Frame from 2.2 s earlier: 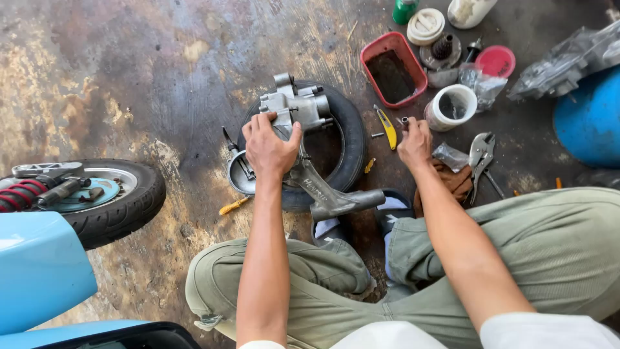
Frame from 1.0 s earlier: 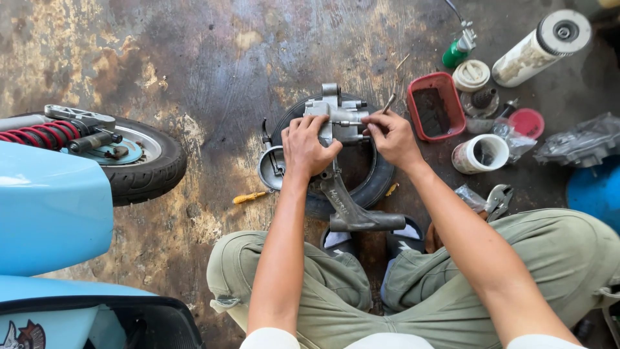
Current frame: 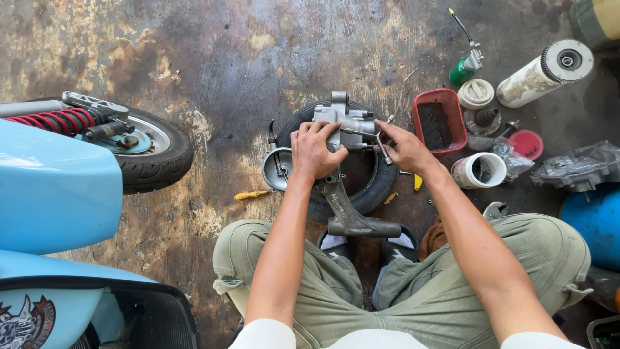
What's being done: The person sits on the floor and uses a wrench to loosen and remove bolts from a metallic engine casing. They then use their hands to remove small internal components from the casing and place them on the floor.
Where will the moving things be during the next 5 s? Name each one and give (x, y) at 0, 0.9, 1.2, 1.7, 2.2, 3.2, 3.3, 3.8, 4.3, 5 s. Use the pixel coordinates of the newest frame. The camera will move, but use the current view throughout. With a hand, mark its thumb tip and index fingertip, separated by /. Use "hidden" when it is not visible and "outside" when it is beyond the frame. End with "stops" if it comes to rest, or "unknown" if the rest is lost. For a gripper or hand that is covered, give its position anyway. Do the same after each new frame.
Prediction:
right hand: (378, 147)/(375, 118) (379, 129)/(396, 116) (383, 149)/(378, 117) (378, 124)/(389, 121) (375, 148)/(377, 114) (374, 131)/(375, 143) (375, 123)/(373, 145) (377, 129)/(396, 114) (378, 132)/(376, 139) (374, 140)/(373, 121)

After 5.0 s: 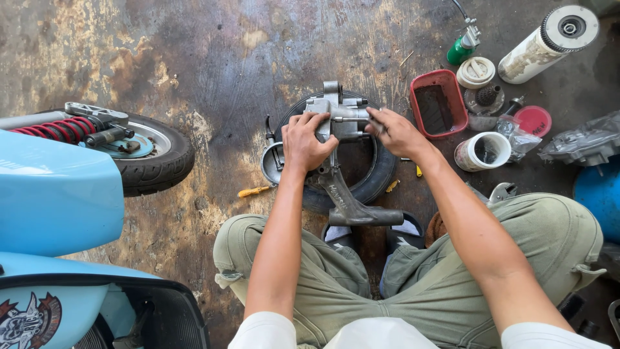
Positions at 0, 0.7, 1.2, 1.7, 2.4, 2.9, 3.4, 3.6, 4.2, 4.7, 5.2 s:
right hand: (369, 129)/(366, 109) (378, 121)/(369, 106) (367, 110)/(372, 119) (373, 129)/(368, 101) (364, 119)/(360, 115) (365, 125)/(362, 121) (362, 125)/(357, 120) (357, 126)/(360, 118) (377, 125)/(370, 93) (362, 124)/(362, 110) (362, 120)/(369, 125)

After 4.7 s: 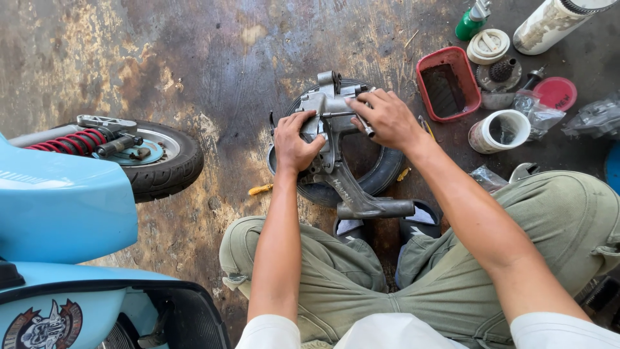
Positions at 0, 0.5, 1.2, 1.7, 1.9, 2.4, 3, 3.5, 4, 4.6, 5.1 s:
Y-shaped socket wrench: (356, 113) (357, 112) (358, 110) (362, 116) (356, 117) (346, 118) (350, 107) (354, 107) (364, 112) (370, 101) (366, 108)
left hand: (322, 138)/(316, 113) (322, 139)/(316, 114) (322, 139)/(316, 112) (323, 136)/(324, 110) (324, 135)/(323, 111) (327, 135)/(319, 104) (337, 132)/(326, 100) (337, 131)/(326, 100) (332, 134)/(324, 104) stops
right hand: (352, 117)/(351, 102) (353, 113)/(363, 116) (350, 105)/(358, 127) (361, 118)/(349, 110) (355, 125)/(343, 116) (336, 124)/(329, 111) (337, 117)/(335, 108) (340, 116)/(339, 106) (364, 108)/(353, 102) (369, 94)/(365, 88) (360, 101)/(360, 98)

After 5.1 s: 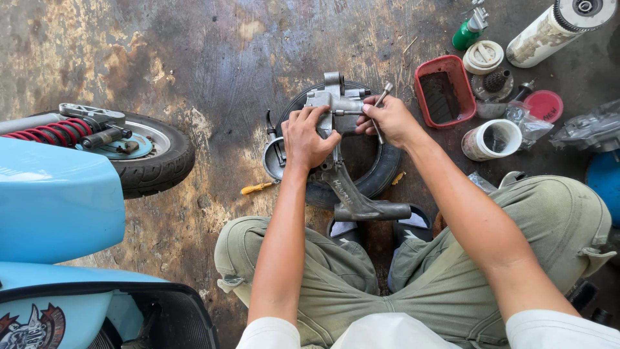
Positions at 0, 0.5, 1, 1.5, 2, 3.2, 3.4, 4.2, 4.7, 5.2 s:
silver metal engine casing: (327, 144) (326, 145) (324, 149) (325, 156) stops
Y-shaped socket wrench: (371, 112) (371, 112) (383, 154) (381, 160) (377, 159) (374, 155) (376, 161) (374, 148) (360, 161) (359, 161)
left hand: (335, 135)/(329, 108) (335, 134)/(328, 108) (341, 131)/(335, 113) (344, 133)/(344, 128) (336, 173)/(335, 155) (334, 166)/(332, 154) (334, 167)/(333, 154) (342, 163)/(341, 158) (337, 170)/(338, 153) (336, 171)/(336, 154)
right hand: (366, 105)/(366, 102) (367, 104)/(368, 100) (379, 149)/(378, 140) (378, 153)/(373, 155) (372, 155)/(370, 152) (376, 161)/(371, 149) (382, 168)/(372, 168) (366, 150)/(364, 150) (344, 156)/(345, 167) (346, 159)/(344, 167)

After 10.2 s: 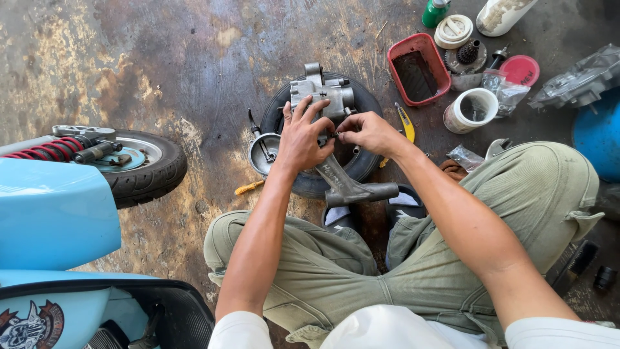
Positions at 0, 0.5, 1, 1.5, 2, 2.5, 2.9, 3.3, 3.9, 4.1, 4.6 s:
Y-shaped socket wrench: (354, 131) (368, 119) (374, 118) (397, 111) (409, 106) (439, 107) (433, 109) (426, 108) (385, 116) (362, 138) (345, 148)
small metal nut: (335, 134) (347, 121) (352, 121) (375, 113) (387, 108) hidden hidden hidden (360, 116) (346, 138) (333, 144)
small metal washer: hidden hidden hidden (373, 114) (376, 118) hidden hidden hidden (352, 118) hidden hidden
left hand: (331, 143)/(327, 132) (340, 130)/(339, 121) (338, 124)/(342, 118) (368, 119)/(370, 114) (371, 123)/(375, 117) (381, 150)/(380, 149) (376, 148)/(376, 148) (374, 145)/(373, 147) (345, 111)/(349, 113) (327, 116)/(327, 118) (323, 125)/(323, 127)
right hand: (341, 138)/(337, 134) (350, 125)/(349, 118) (353, 127)/(354, 116) (377, 119)/(381, 105) (391, 114)/(388, 100) (425, 116)/(422, 106) (421, 116)/(418, 107) (414, 116)/(409, 107) (366, 120)/(364, 110) (349, 138)/(346, 142) (336, 144)/(335, 152)

